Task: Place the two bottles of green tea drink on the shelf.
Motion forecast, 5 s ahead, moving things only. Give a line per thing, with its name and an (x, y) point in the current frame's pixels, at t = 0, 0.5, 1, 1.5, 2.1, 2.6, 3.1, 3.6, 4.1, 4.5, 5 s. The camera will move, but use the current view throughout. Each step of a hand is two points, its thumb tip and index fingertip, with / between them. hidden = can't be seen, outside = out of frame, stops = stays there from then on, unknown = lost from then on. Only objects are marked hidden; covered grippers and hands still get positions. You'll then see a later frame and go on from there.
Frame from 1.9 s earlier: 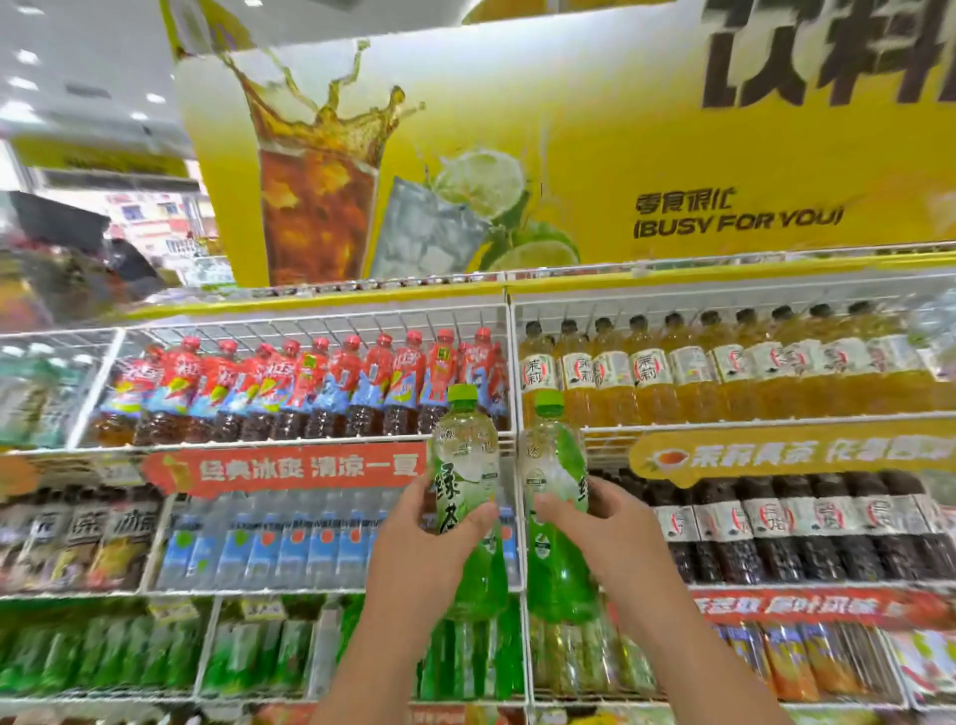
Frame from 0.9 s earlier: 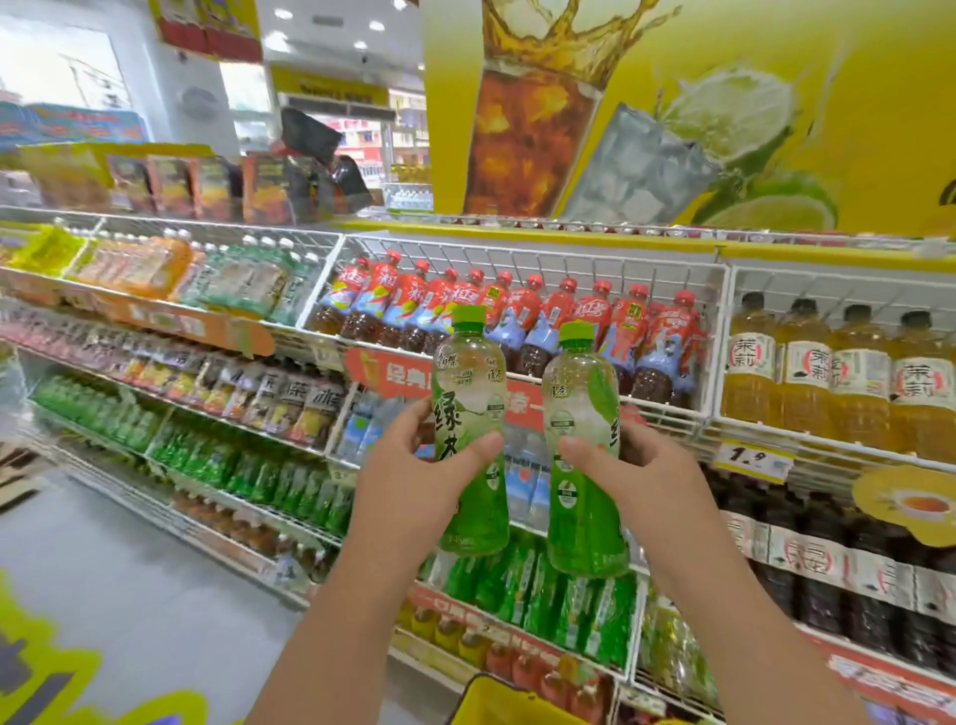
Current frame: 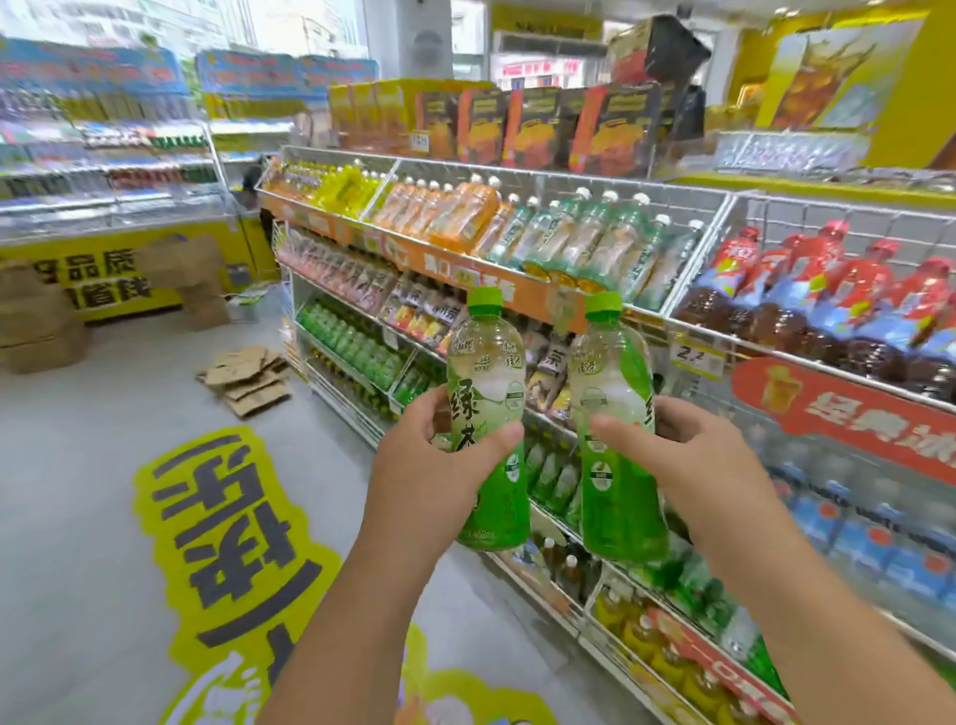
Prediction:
green tea bottle: (487, 422) (410, 315) (409, 281) (456, 332) (488, 427) (536, 474) (560, 474) (537, 449) (522, 448) (521, 448) (514, 442)
green tea bottle: (614, 429) (486, 317) (458, 298) (485, 351) (511, 448) (556, 497) (592, 498) (606, 504) (605, 507) (605, 507) (585, 483)
left hand: (511, 424)/(470, 393) (428, 322)/(387, 299) (422, 288)/(409, 270) (463, 342)/(464, 330) (489, 443)/(493, 429) (543, 483)/(540, 473) (567, 484)/(559, 477) (543, 458)/(532, 448) (529, 459)/(514, 443) (524, 462)/(509, 451) (513, 448)/(513, 436)
right hand: (584, 416)/(600, 394) (473, 307)/(495, 301) (440, 285)/(477, 294) (479, 358)/(487, 350) (501, 449)/(511, 448) (549, 494)/(557, 495) (581, 484)/(603, 500) (598, 493)/(620, 506) (593, 496)/(618, 506) (588, 499)/(610, 510) (564, 482)/(593, 480)

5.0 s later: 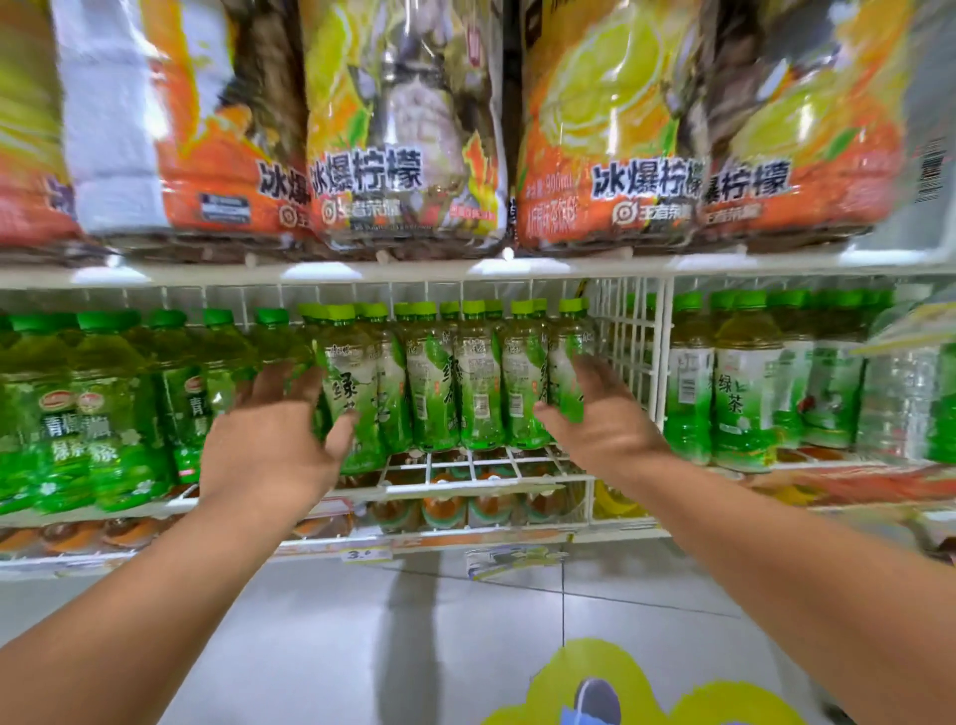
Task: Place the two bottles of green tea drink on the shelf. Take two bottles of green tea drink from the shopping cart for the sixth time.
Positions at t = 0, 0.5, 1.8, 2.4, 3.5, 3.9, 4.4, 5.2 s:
left hand: (352, 413)/(318, 377) (71, 545)/(97, 319) unknown
right hand: (535, 398)/(571, 346) (677, 537)/(734, 304) unknown

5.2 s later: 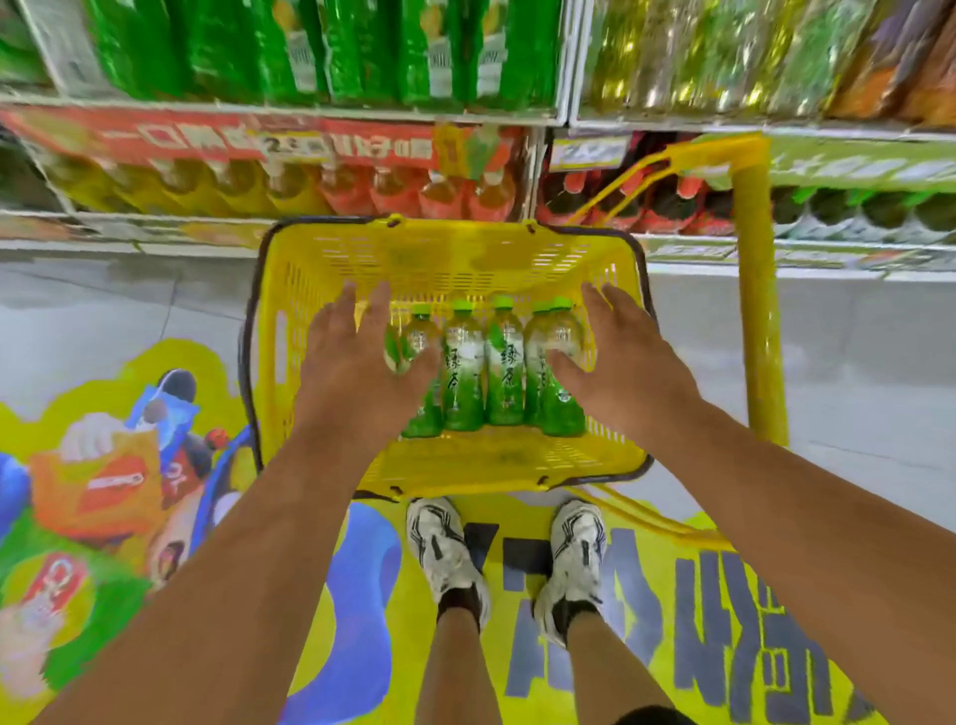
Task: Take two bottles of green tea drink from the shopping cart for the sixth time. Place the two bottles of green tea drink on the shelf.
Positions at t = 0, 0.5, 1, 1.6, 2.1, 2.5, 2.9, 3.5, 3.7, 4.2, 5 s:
green tea bottle: (388, 347) (381, 369) (378, 372) (377, 365) (391, 307) hidden hidden hidden hidden hidden hidden
green tea bottle: (562, 369) (563, 369) (555, 376) (554, 367) (617, 324) hidden hidden hidden hidden hidden hidden
left hand: (430, 344)/(377, 279) (413, 362)/(383, 325) (407, 380)/(385, 380) (397, 372)/(381, 367) (425, 316)/(393, 304) unknown
right hand: (550, 348)/(590, 279) (538, 354)/(572, 320) (522, 369)/(553, 369) (523, 361)/(550, 362) (589, 318)/(611, 309) unknown

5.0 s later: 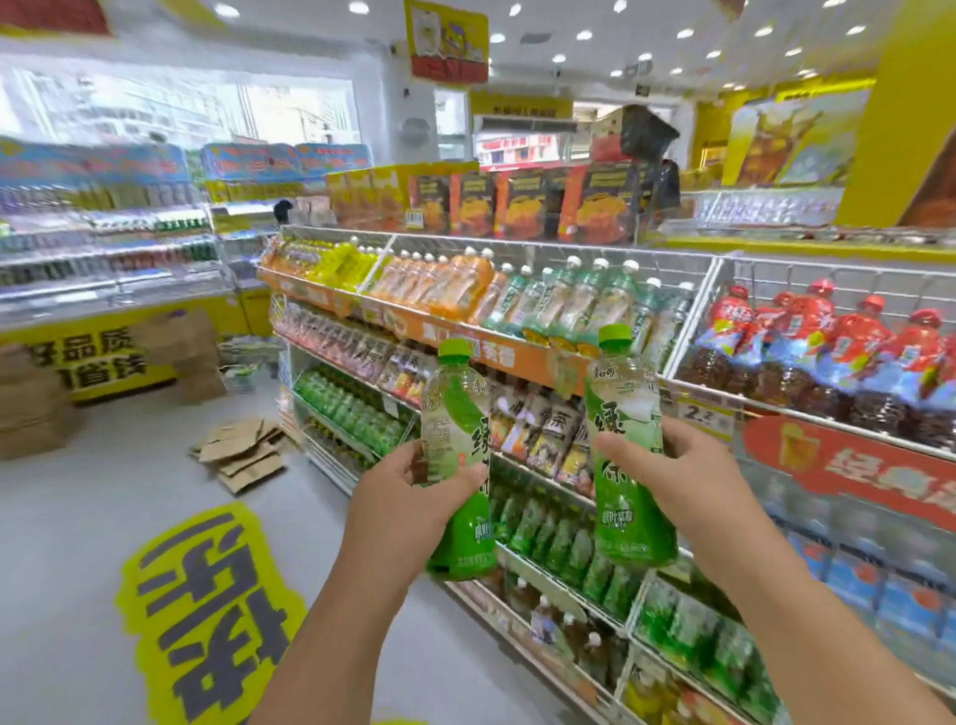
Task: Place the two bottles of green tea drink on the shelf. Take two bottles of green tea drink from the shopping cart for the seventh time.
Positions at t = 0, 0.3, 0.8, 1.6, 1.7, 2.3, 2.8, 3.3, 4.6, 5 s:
green tea bottle: (459, 460) (424, 371) (403, 334) (450, 422) (455, 444) (499, 520) (533, 517) (545, 523) (500, 483) hidden
green tea bottle: (627, 447) (536, 372) (478, 343) (486, 443) (489, 466) (520, 546) (557, 538) (569, 541) (528, 508) (528, 508)
left hand: (477, 462)/(456, 447) (443, 376)/(428, 368) (411, 330)/(407, 329) (453, 431)/(454, 422) (458, 451)/(459, 440) (503, 527)/(503, 516) (540, 522)/(531, 517) (548, 529)/(539, 518) (498, 492)/(505, 470) (465, 440)/(478, 417)
right hand: (590, 425)/(599, 421) (512, 353)/(527, 350) (458, 324)/(482, 321) (468, 433)/(474, 431) (474, 453)/(480, 452) (508, 532)/(516, 530) (544, 524)/(553, 530) (553, 525)/(577, 535) (513, 504)/(541, 496) (482, 457)/(517, 447)

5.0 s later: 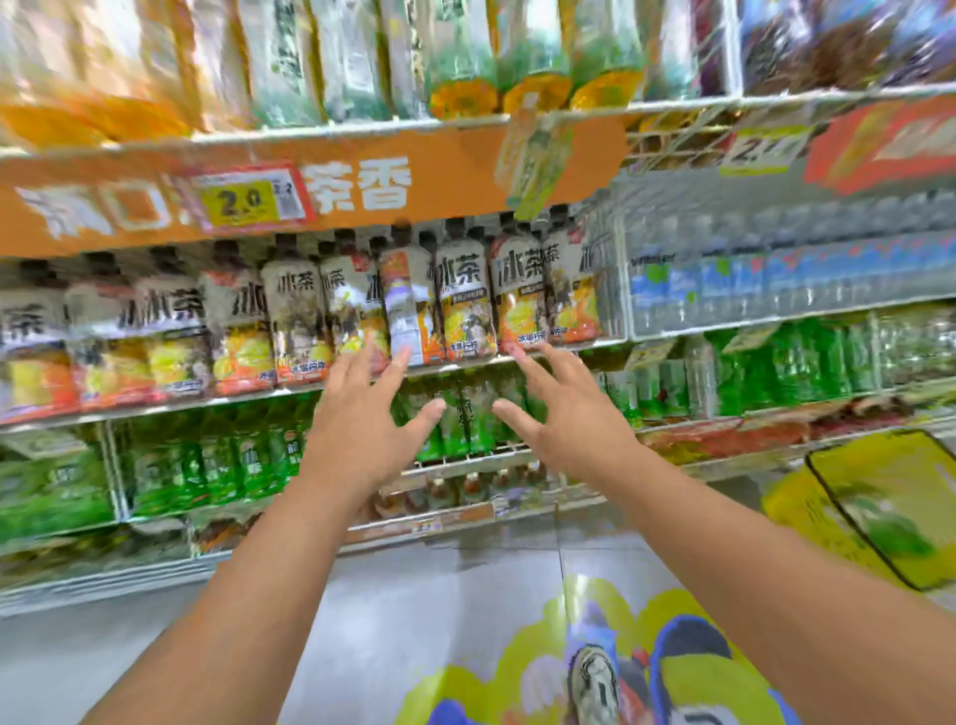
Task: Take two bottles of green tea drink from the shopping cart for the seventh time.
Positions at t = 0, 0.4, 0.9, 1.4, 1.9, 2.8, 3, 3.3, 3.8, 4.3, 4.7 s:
left hand: (441, 395)/(403, 340) (539, 381)/(498, 306) (879, 422)/(810, 319) outside outside outside outside outside outside (917, 517)/(875, 489) (874, 528)/(831, 505)
right hand: (498, 401)/(519, 343) (560, 392)/(594, 322) (948, 408)/outside outside outside outside outside outside outside (935, 511)/(911, 477) (878, 525)/(860, 499)

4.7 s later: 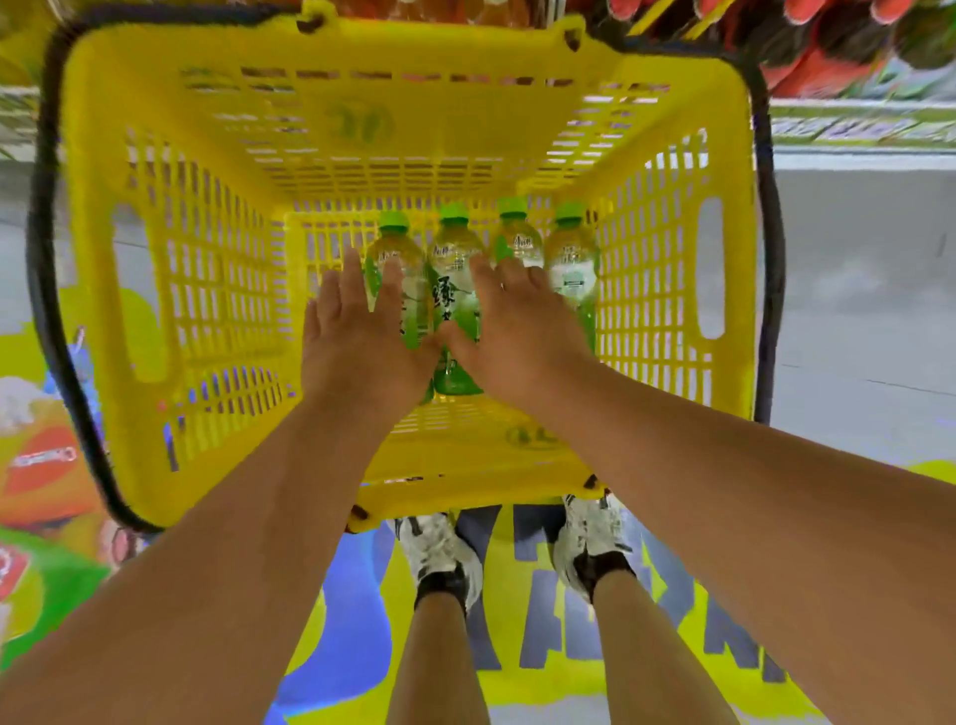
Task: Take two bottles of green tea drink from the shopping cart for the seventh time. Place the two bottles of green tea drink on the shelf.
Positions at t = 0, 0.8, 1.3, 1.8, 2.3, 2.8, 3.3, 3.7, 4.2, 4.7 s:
green tea bottle: (397, 299) (391, 310) (371, 295) hidden hidden hidden hidden hidden hidden hidden
green tea bottle: (456, 299) (451, 302) (486, 303) hidden hidden hidden hidden hidden hidden hidden
left hand: (441, 326)/(384, 253) (425, 328)/(382, 313) (416, 316)/(360, 291) unknown
right hand: (442, 323)/(478, 253) (430, 318)/(484, 280) (461, 320)/(493, 292) unknown

